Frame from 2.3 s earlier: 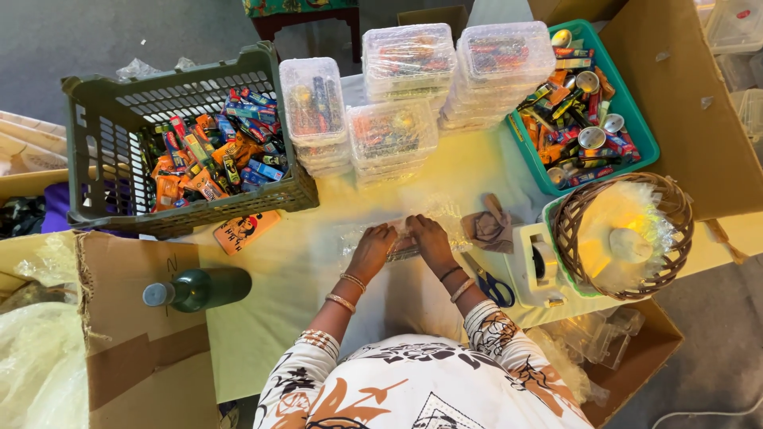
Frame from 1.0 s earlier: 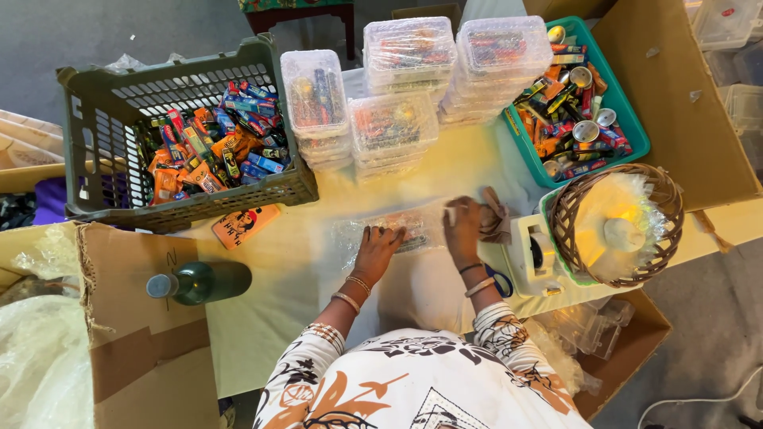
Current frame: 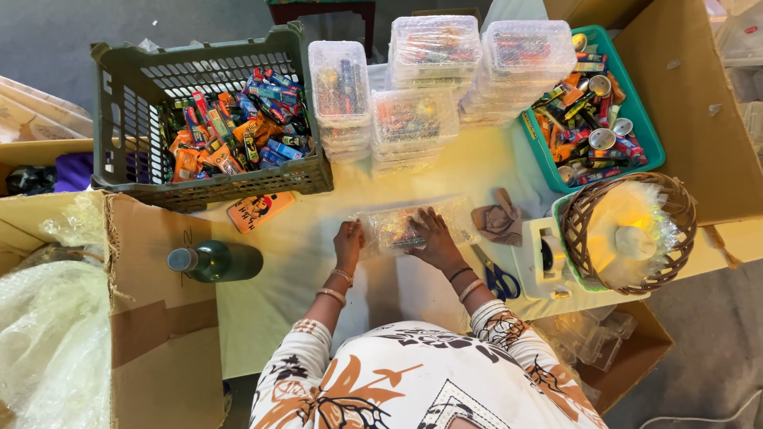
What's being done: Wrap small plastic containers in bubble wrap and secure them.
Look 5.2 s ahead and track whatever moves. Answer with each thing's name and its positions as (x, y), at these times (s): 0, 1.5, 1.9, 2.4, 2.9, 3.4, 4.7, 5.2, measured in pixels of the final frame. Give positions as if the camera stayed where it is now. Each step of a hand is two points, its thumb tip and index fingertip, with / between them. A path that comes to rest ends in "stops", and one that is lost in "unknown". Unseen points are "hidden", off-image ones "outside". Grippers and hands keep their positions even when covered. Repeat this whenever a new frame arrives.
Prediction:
left hand: (360, 222)/(359, 225) (397, 233)/(404, 212) (397, 244)/(402, 219) (401, 245)/(407, 221) (401, 243)/(406, 219) (401, 244)/(410, 216) (400, 232)/(406, 213) (398, 231)/(405, 222)
right hand: (406, 252)/(409, 219) (408, 250)/(410, 221) (415, 249)/(419, 219) (416, 247)/(421, 219) (428, 253)/(433, 216) (426, 254)/(431, 219) (433, 244)/(434, 221) (411, 252)/(411, 225)

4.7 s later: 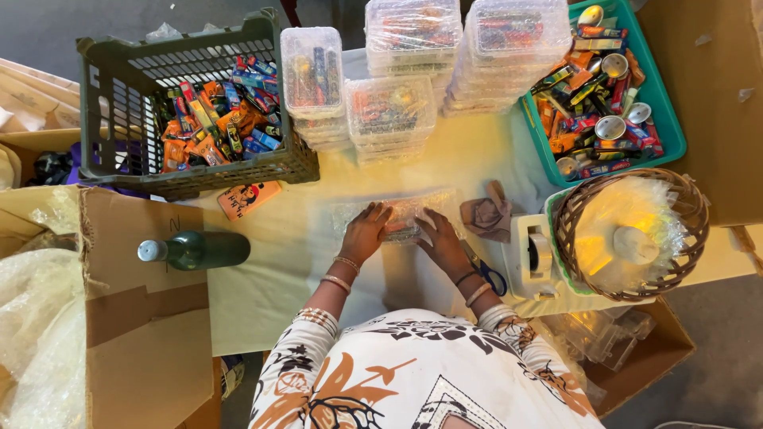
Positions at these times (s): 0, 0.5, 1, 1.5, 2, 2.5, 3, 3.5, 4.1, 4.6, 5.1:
left hand: (383, 227)/(390, 208) (382, 226)/(389, 217) (396, 253)/(393, 227) (392, 247)/(395, 227) (390, 252)/(391, 230) (401, 245)/(397, 223) (402, 241)/(418, 215) (403, 237)/(430, 219) (397, 241)/(404, 219) stops
right hand: (415, 240)/(416, 217) (389, 249)/(392, 221) (404, 249)/(399, 219) (394, 248)/(396, 220) (410, 247)/(401, 228) (408, 245)/(401, 226) (485, 282)/(490, 263) (475, 297)/(492, 271) (563, 289)/(570, 281) (555, 287)/(559, 289) (565, 291)/(566, 293)

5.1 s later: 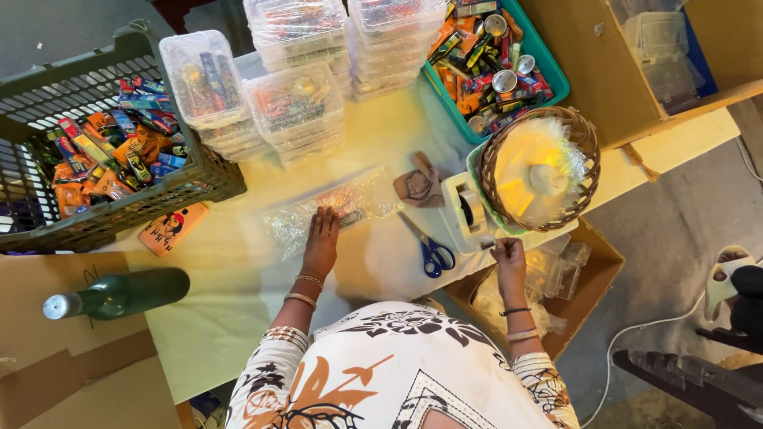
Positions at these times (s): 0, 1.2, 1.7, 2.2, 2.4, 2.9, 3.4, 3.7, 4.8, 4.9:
piece of clear tape: hidden (485, 250) (484, 253) (437, 250) (393, 225) (333, 210) (337, 206) (338, 207) hidden hidden
left hand: (328, 237)/(335, 212) (325, 239)/(332, 215) (324, 240)/(332, 215) (324, 240)/(330, 214) (325, 240)/(330, 214) (325, 241)/(331, 217) (324, 241)/(329, 214) (328, 239)/(331, 216) (370, 225)/(366, 192) (371, 227)/(369, 191)
right hand: (498, 241)/(499, 243) (491, 251)/(490, 253) (489, 251)/(489, 255) (439, 256)/(441, 251) (388, 232)/(393, 228) (333, 210)/(337, 209) (334, 215)/(341, 199) (338, 216)/(343, 201) (433, 260)/(432, 245) (430, 268)/(434, 248)

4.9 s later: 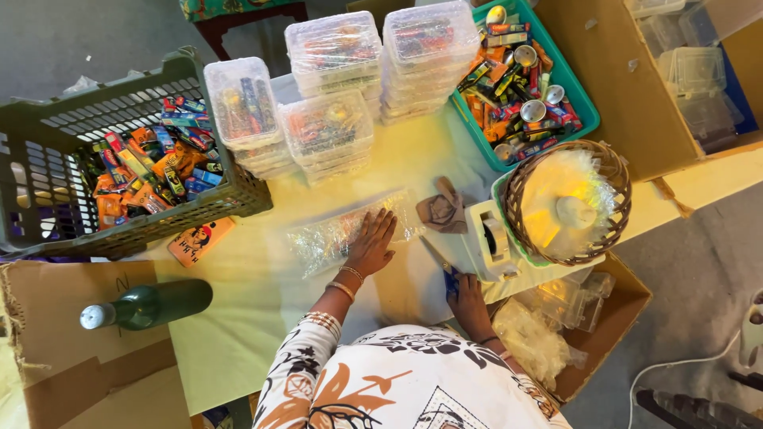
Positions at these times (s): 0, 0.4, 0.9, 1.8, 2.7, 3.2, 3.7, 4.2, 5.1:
blue-handled scissors: (446, 268) (445, 284) (429, 279) (423, 270) (423, 274) (422, 275) (423, 277) (417, 263) (417, 266)
right hand: (451, 296)/(456, 276) (450, 306)/(451, 287) (430, 295)/(427, 288) (421, 284)/(422, 282) (420, 286)/(423, 288) (422, 285)/(424, 291) (422, 287)/(423, 291) (415, 273)/(419, 278) (416, 275)/(421, 282)

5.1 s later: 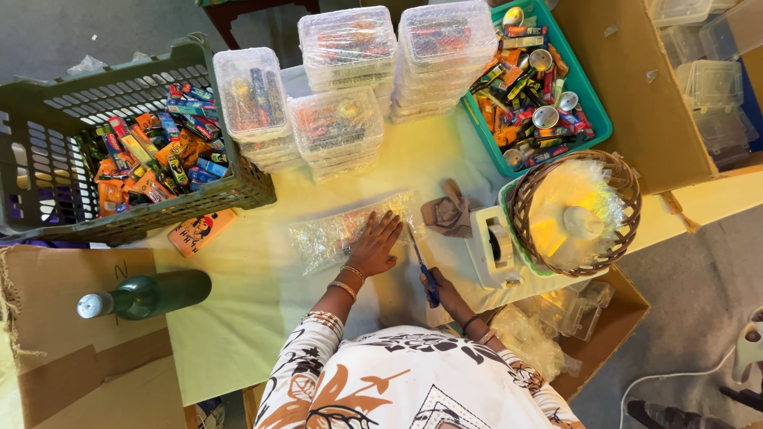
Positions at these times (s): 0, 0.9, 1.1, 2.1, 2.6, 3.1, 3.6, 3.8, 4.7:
blue-handled scissors: (422, 266) (424, 266) (422, 261) (419, 252) (423, 252) (420, 245) (417, 233) (417, 232) (438, 246)
right hand: (421, 275)/(425, 282) (423, 277)/(427, 284) (421, 273)/(426, 280) (418, 261)/(421, 268) (423, 261)/(426, 268) (419, 255)/(422, 258) (416, 242)/(419, 244) (415, 239)/(419, 245) (437, 255)/(437, 259)

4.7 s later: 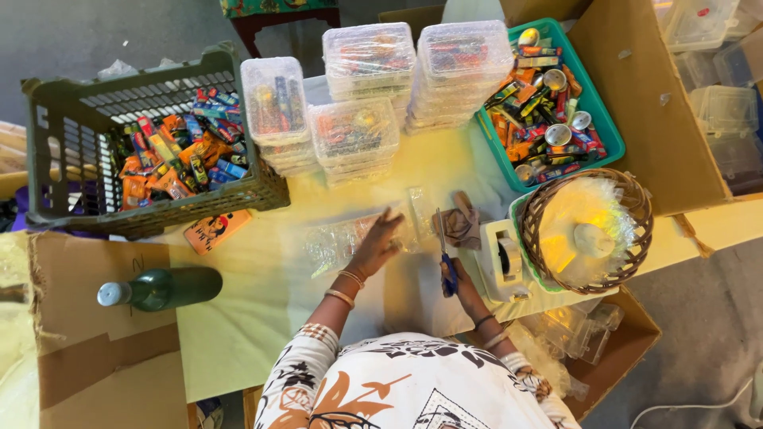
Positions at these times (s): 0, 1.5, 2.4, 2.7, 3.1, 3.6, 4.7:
bubble wrap sheet around a small clear container: (361, 242) (374, 226) stops
blue-handled scissors: (445, 255) (377, 297) (373, 296) (362, 292) (354, 288) (352, 291) (355, 294)
left hand: (405, 253)/(406, 219) (336, 257)/(328, 253) (341, 245)/(338, 246) (339, 250)/(330, 247) (337, 250)/(329, 246) (339, 251)/(330, 246) (342, 259)/(340, 239)
right hand: (443, 264)/(443, 269) (379, 314)/(384, 311) (375, 315)/(378, 313) (365, 307)/(365, 311) (355, 301)/(356, 306) (353, 305)/(358, 309) (358, 307)/(356, 312)

